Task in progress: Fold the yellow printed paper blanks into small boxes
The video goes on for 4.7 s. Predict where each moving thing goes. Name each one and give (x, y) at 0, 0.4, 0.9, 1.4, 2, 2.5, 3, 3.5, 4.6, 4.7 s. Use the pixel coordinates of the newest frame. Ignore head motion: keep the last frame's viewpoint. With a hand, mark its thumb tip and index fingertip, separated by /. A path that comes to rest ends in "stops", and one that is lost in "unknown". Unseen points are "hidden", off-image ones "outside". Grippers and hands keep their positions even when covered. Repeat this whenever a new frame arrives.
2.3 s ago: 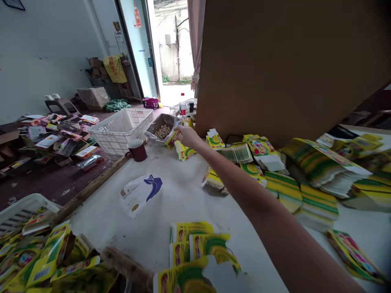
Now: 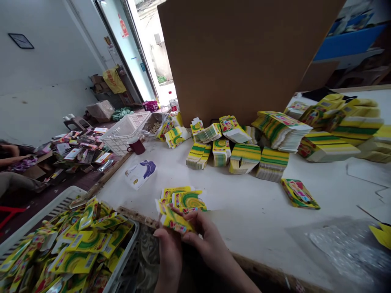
yellow printed paper box: (175, 221) (186, 219) (201, 236) (186, 232) (188, 237) (111, 217) hidden hidden hidden hidden
yellow printed paper box: (188, 200) (188, 200) (188, 200) (188, 200) (188, 200) (190, 202) (180, 214) (173, 231) (186, 230) (191, 230)
left hand: (158, 226)/(179, 214) (177, 233)/(153, 200) (204, 248)/(197, 219) (189, 243)/(181, 218) (190, 258)/(185, 224) (120, 222)/(120, 216) (159, 234)/(153, 212) (163, 233)/(178, 220) (193, 242)/(178, 213) (196, 243)/(182, 213)
right hand: (183, 240)/(185, 228) (200, 221)/(190, 225) (195, 221)/(187, 211) (198, 233)/(184, 215) (197, 244)/(185, 238) (198, 215)/(198, 199) (191, 227)/(191, 216) (179, 239)/(185, 235) (192, 230)/(202, 198) (195, 223)/(188, 207)

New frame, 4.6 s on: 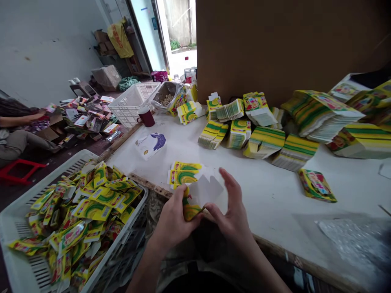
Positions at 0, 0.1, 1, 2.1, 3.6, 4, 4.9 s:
yellow printed paper box: (186, 178) (186, 178) (186, 178) (185, 184) (174, 196) (186, 192) (194, 209)
left hand: (202, 212)/(189, 185) (204, 213)/(193, 186) (193, 218)/(189, 192) (165, 190)/(162, 184) unknown
right hand: (206, 202)/(219, 174) (208, 197)/(200, 182) (200, 220)/(192, 210) (195, 193)/(197, 183) (180, 217)/(184, 199) (207, 194)/(198, 192) (200, 211)/(188, 186)

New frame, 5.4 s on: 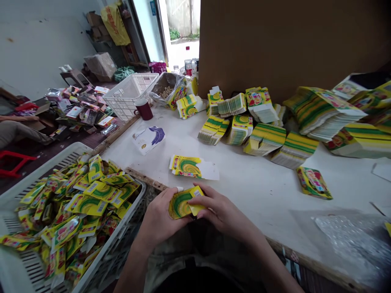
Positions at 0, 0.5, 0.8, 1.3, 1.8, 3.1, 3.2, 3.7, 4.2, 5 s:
yellow printed paper box: (187, 203) (97, 179) (98, 175) stops
yellow printed paper box: (188, 167) (188, 167) (187, 163) (181, 172) (156, 196) (192, 207) (193, 207) (188, 206) (184, 201) (120, 146)
left hand: (191, 215)/(183, 191) (96, 190)/(113, 183) (140, 183)/(135, 181) (163, 190)/(161, 179) (145, 195)/(165, 185) (197, 215)/(187, 186) (196, 215)/(189, 188) (194, 215)/(186, 191) (186, 211)/(179, 191) (149, 183)/(158, 178)
right hand: (195, 211)/(187, 202) (198, 176)/(199, 169) (194, 177)/(197, 168) (192, 186)/(194, 176) (172, 223)/(178, 204) (193, 195)/(197, 173) (190, 195)/(187, 179) (193, 208)/(185, 180) (195, 210)/(184, 200) (196, 175)/(198, 168)

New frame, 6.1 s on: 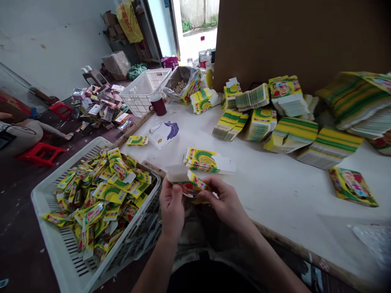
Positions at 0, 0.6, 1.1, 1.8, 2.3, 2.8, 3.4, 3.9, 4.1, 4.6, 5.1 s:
yellow printed paper box: (137, 141) (137, 141) (137, 141) (137, 141) (137, 141) (137, 141) (137, 141) (137, 141) (137, 141) (130, 166) hidden
yellow printed paper box: (188, 184) (202, 191) (199, 193) (197, 195) (196, 192) hidden hidden hidden hidden hidden hidden
left hand: (177, 183)/(182, 177) (210, 207)/(197, 177) (207, 203)/(201, 179) (204, 207)/(197, 186) (197, 204)/(194, 184) (141, 183)/(129, 171) unknown
right hand: (197, 194)/(197, 192) (210, 188)/(218, 162) (208, 197)/(199, 176) (203, 204)/(195, 194) (200, 198)/(193, 179) (216, 175)/(215, 163) (220, 173)/(220, 163) (217, 167)/(217, 163) (213, 164)/(213, 160) (215, 165)/(213, 162) (224, 165)/(222, 163)

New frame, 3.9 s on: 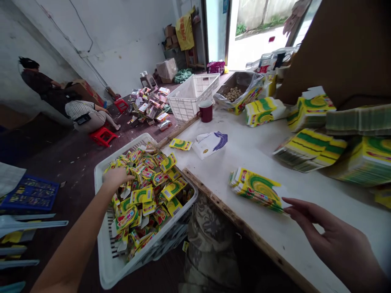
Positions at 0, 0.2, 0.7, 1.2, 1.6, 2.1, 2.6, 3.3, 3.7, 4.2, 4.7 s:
yellow printed paper box: (180, 145) (180, 145) (169, 168) hidden hidden hidden hidden hidden hidden hidden hidden
yellow printed paper box: (260, 187) (260, 187) (260, 187) (260, 187) (256, 185) (242, 212) (252, 227) (255, 237) (276, 263) (256, 239) (233, 216)
left hand: (139, 171)/(129, 172) (171, 153)/(167, 140) (173, 172)/(170, 163) (155, 222)/(154, 209) (225, 243)/(226, 226) (242, 242)/(243, 203) (237, 230)/(248, 214) (279, 275)/(253, 214) outside/(276, 245) (265, 262)/(247, 228) (241, 234)/(225, 207)
right hand: (290, 210)/(286, 200) (283, 203)/(279, 194) (285, 205)/(279, 197) (305, 212)/(297, 205) (277, 200)/(278, 197) (259, 231)/(274, 234) (261, 249)/(267, 240) (296, 260)/(315, 212) (276, 247)/(259, 214) (275, 251)/(266, 217) (271, 238)/(272, 202)

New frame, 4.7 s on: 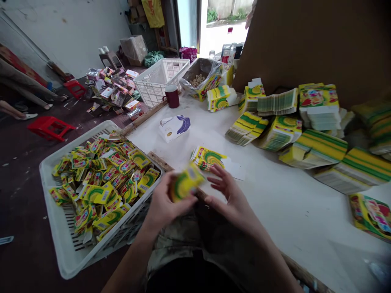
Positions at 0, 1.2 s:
yellow printed paper box: (211, 160) (185, 186)
right hand: (210, 191)/(213, 166) (191, 202)/(199, 195)

